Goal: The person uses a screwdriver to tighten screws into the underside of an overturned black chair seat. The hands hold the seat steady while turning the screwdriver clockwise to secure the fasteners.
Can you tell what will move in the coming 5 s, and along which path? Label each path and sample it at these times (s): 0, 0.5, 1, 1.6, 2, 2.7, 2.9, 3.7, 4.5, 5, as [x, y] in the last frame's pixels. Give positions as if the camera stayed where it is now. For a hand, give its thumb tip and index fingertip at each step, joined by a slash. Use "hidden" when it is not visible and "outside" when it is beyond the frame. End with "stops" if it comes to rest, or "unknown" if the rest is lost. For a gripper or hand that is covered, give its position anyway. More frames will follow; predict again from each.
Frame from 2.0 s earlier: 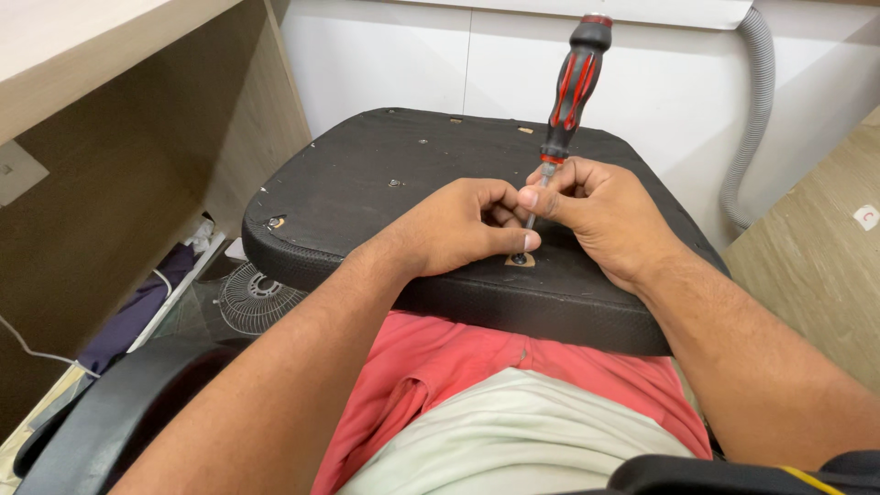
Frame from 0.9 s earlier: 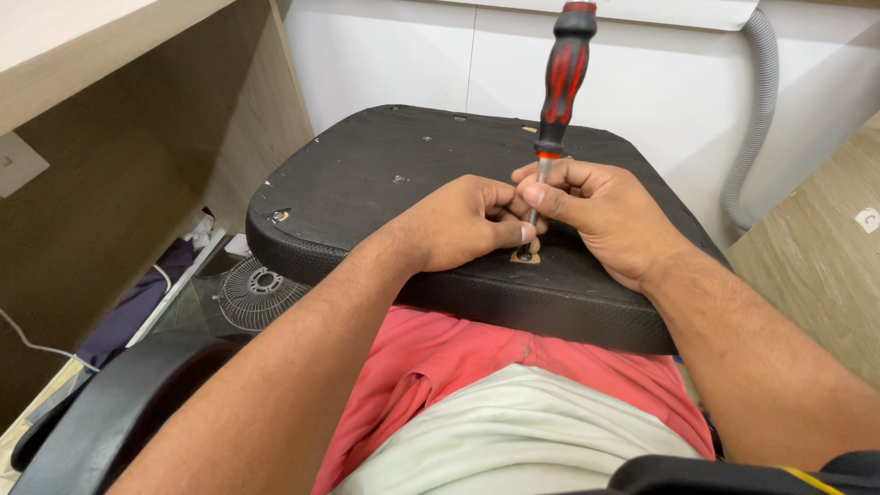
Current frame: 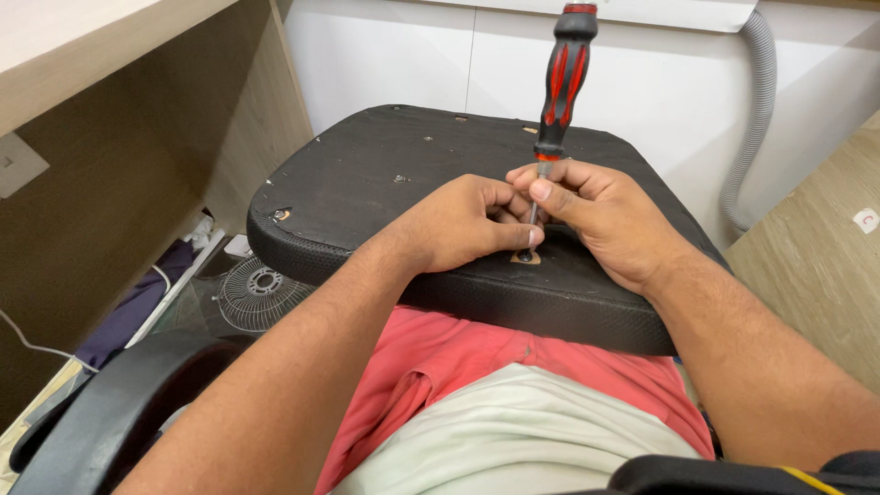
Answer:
left hand: [539, 238]/[531, 236] [542, 252]/[525, 238] [538, 259]/[511, 250] [543, 237]/[539, 235] [540, 238]/[540, 239] [535, 234]/[536, 233] [533, 235]/[539, 240] [540, 237]/[536, 245] [535, 242]/[542, 244] [534, 244]/[537, 244]
right hand: [538, 183]/[520, 186] [541, 182]/[520, 184] [536, 185]/[522, 186] [535, 178]/[516, 173] [543, 138]/[506, 147] [552, 145]/[534, 154] [551, 144]/[526, 149] [557, 141]/[528, 138] [557, 147]/[522, 153] [531, 184]/[502, 186]

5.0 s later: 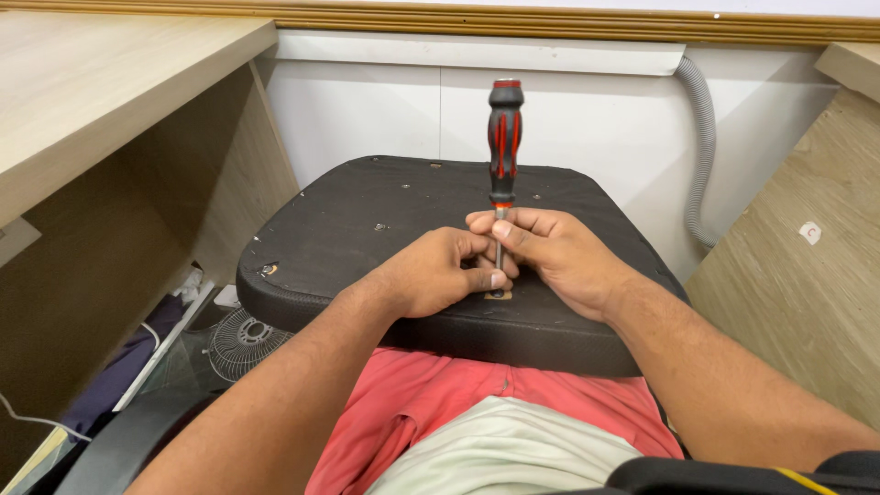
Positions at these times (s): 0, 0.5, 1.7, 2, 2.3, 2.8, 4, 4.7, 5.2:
right hand: [495, 224]/[470, 226] [495, 232]/[481, 230] [485, 250]/[496, 262] [486, 246]/[489, 262] [490, 241]/[482, 231] [492, 235]/[498, 239] [487, 228]/[480, 243] [492, 226]/[488, 239] [501, 221]/[485, 232]

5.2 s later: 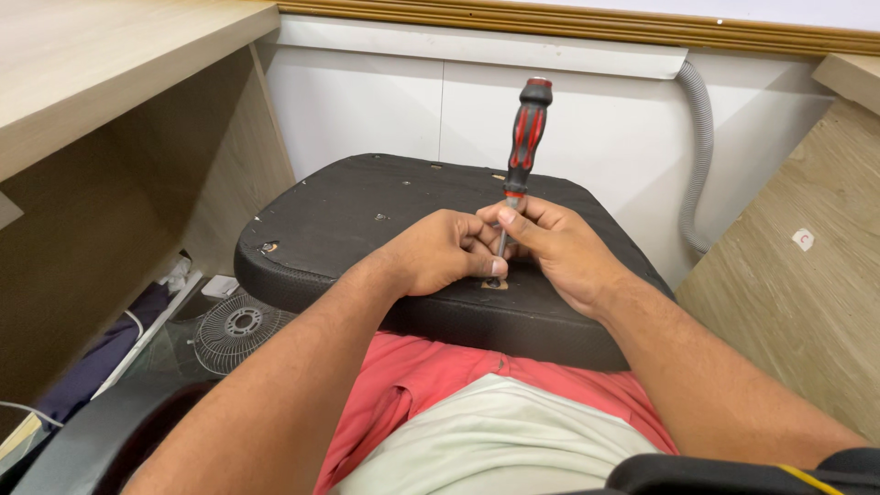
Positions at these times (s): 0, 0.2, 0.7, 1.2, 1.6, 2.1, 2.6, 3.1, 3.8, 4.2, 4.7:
red and black screwdriver: [517, 179] [511, 180] [511, 182] [493, 184] [500, 182] stops
left hand: [502, 267]/[501, 264] [504, 265]/[514, 260] [509, 266]/[514, 270] [506, 270]/[502, 269] [506, 268]/[495, 272] [509, 268]/[492, 271] [506, 276]/[483, 278] [507, 264]/[503, 270] [517, 264]/[506, 266] [514, 264]/[489, 269] [514, 258]/[493, 270]

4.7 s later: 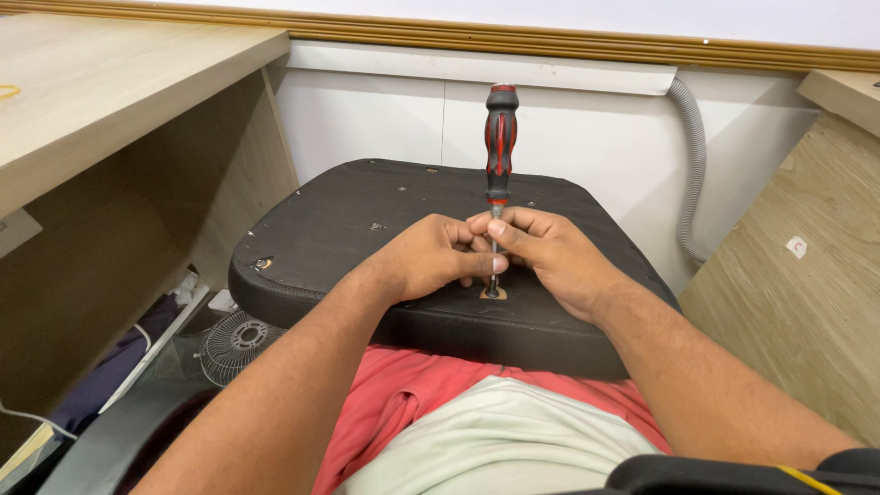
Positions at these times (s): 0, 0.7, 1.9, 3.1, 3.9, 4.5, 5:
red and black screwdriver: [498, 188] [496, 188] [509, 191] [507, 189] [509, 189] stops
left hand: [508, 266]/[488, 278] [506, 263]/[482, 272] [498, 262]/[500, 266] [500, 272]/[513, 277] stops
right hand: [495, 223]/[471, 234] [490, 227]/[482, 237] [488, 236]/[497, 239] [510, 188]/[488, 198] [524, 191]/[486, 195] [522, 190]/[490, 194] [528, 189]/[493, 188]

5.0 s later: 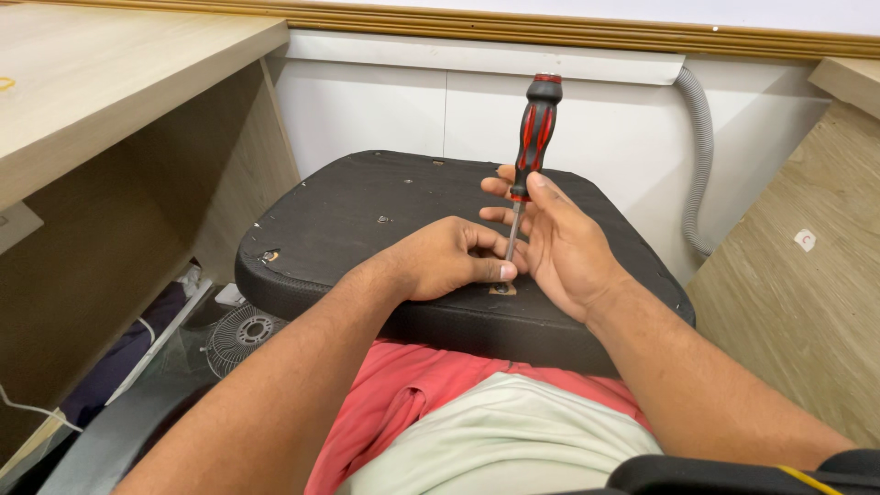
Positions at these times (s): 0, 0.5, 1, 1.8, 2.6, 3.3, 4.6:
red and black screwdriver: [523, 182] [520, 181] [518, 179] [532, 173] [550, 172] [540, 156] [521, 163]
black chair seat: [454, 253] [454, 253] [454, 253] [450, 251] [466, 240] [511, 253] [534, 255]
small black screw: [502, 287] [501, 286] [501, 286] hidden [520, 277] hidden hidden
left hand: [514, 271]/[514, 272] [509, 271]/[514, 274] [510, 274]/[512, 258] [507, 286]/[493, 269] [401, 218]/[376, 199] [455, 241]/[445, 228] [471, 238]/[465, 233]
right hand: [536, 179]/[500, 178] [537, 173]/[496, 186] [515, 181]/[503, 190] [542, 172]/[521, 184] [549, 171]/[537, 182] [539, 156]/[526, 167] [492, 197]/[478, 199]

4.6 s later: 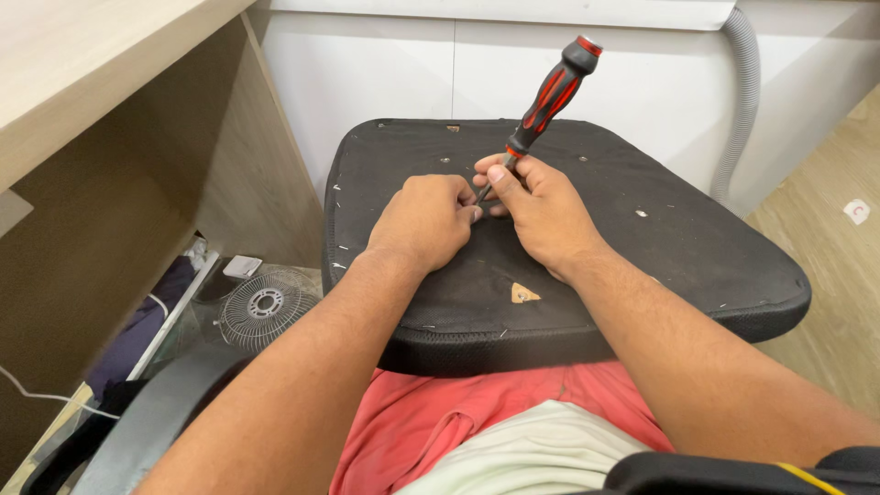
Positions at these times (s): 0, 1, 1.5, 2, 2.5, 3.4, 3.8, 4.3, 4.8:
red and black screwdriver: [528, 132] [513, 128] [512, 129] [498, 121] [504, 122] [531, 129] [503, 120] [523, 122] [541, 128]
left hand: [474, 214]/[467, 209] [477, 216]/[465, 217] [476, 214]/[464, 216] [472, 210]/[471, 202] [473, 210]/[473, 205] [495, 213]/[477, 203] [491, 209]/[485, 201] [495, 211]/[492, 187] [498, 218]/[481, 199]
right hand: [496, 171]/[481, 171] [481, 169]/[479, 182] [485, 172]/[474, 176] [484, 173]/[474, 164] [485, 173]/[473, 163] [484, 174]/[497, 178] [493, 177]/[489, 175] [497, 181]/[499, 183] [496, 178]/[491, 187]

